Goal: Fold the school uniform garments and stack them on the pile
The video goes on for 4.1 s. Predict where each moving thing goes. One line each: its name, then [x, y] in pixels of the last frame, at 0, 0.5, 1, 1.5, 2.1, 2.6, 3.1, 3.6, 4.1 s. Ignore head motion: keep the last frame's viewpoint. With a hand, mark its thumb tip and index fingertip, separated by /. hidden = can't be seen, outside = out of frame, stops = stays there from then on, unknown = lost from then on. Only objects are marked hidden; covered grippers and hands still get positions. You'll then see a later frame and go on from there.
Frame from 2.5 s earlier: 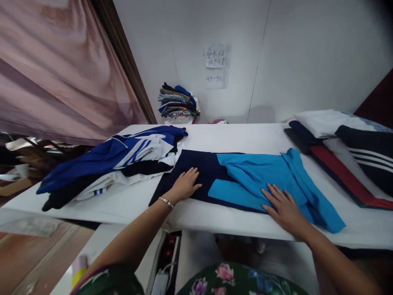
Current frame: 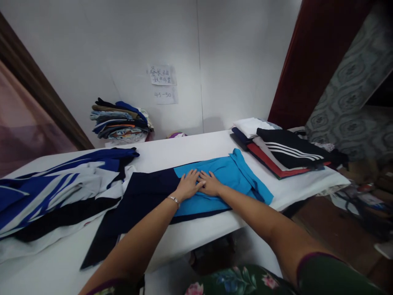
navy and turquoise uniform jacket: [184, 193] [184, 193] [184, 193] [184, 193] [184, 193] [184, 193] [200, 192] [202, 192] hidden
left hand: [203, 181]/[201, 171] [203, 185]/[200, 174] [201, 184]/[196, 175] [195, 185]/[194, 174] [197, 188]/[196, 176] [188, 181]/[183, 174] [144, 184]/[131, 191] [147, 185]/[133, 188] unknown
right hand: [194, 190]/[192, 176] [245, 179]/[245, 168] [245, 169]/[246, 162] [236, 169]/[238, 163] [221, 175]/[220, 166] [208, 187]/[206, 177] [207, 187]/[205, 178] [206, 187]/[205, 178] [204, 185]/[202, 173]

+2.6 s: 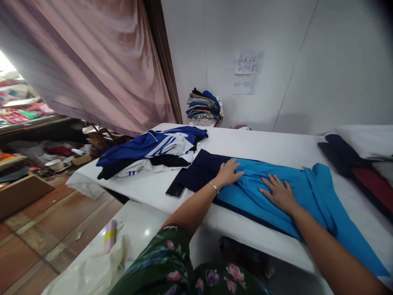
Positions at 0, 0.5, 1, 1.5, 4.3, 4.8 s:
navy and turquoise uniform jacket: [255, 190] [257, 190] [259, 191] hidden outside outside
left hand: [242, 173]/[239, 164] [206, 158]/[197, 159] [208, 160]/[199, 158] unknown

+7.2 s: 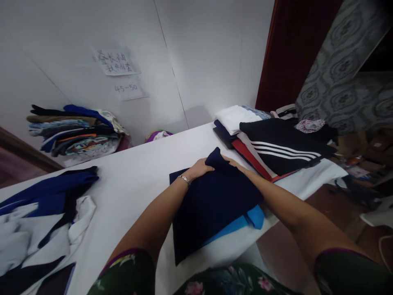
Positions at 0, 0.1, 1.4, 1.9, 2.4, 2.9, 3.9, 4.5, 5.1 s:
left hand: [213, 171]/[216, 167] [216, 169]/[217, 164] [231, 190]/[231, 175] [213, 184]/[214, 173] [178, 196]/[169, 192] [178, 199]/[172, 192] [179, 199]/[174, 192] [179, 199]/[174, 193] [215, 216]/[210, 199]
right hand: [217, 164]/[213, 159] [224, 158]/[219, 154] [232, 186]/[228, 166] [226, 190]/[225, 174] [224, 180]/[225, 167] [214, 163]/[216, 152] [212, 163]/[211, 157] [219, 154]/[221, 148] [272, 225]/[270, 208]

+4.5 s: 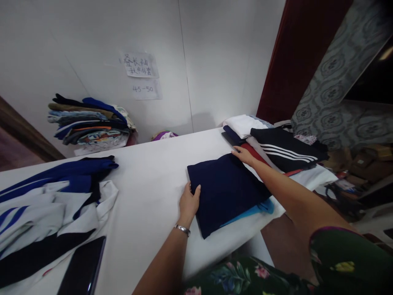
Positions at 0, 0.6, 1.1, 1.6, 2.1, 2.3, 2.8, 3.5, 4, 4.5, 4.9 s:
navy and turquoise uniform jacket: [226, 191] [230, 186] [230, 188] [229, 185] [231, 188] [229, 189] [224, 187] [225, 191] [212, 194] stops
left hand: [199, 186]/[192, 181] [233, 197]/[228, 185] [248, 197]/[249, 189] [252, 201]/[256, 190] [253, 209]/[258, 198] [253, 208]/[256, 199] [246, 206]/[244, 196] [200, 183]/[199, 184] [183, 192]/[177, 188] [198, 175]/[189, 168] [199, 177]/[191, 171]
right hand: [232, 152]/[233, 147] [280, 209]/[277, 197] [266, 205]/[260, 200] [254, 201]/[251, 201] [275, 216]/[266, 208] [257, 194]/[253, 178] [244, 186]/[244, 176] [245, 174]/[242, 172] [233, 182]/[236, 172] [212, 168]/[215, 158] [213, 168]/[217, 161]

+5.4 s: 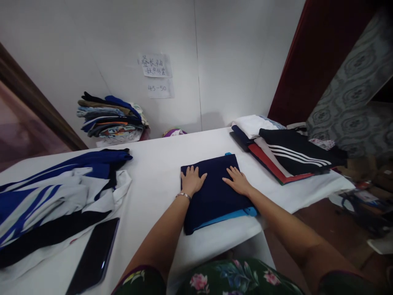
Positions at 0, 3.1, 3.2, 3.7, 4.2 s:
right hand: [222, 177]/[226, 168] [255, 180]/[255, 175] [260, 188]/[259, 183] [249, 206]/[243, 196] [239, 197]/[237, 199]

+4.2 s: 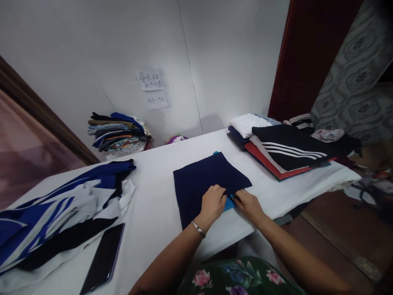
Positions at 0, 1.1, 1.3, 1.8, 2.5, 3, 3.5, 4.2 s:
left hand: [224, 195]/[227, 193] [238, 210]/[238, 198] [225, 183]/[227, 183] [220, 149]/[217, 154] [222, 153]/[217, 156] [221, 154]/[217, 157] [220, 154]/[217, 158] [226, 168]/[223, 163]
right hand: [234, 197]/[233, 199] [229, 192]/[227, 180] stops

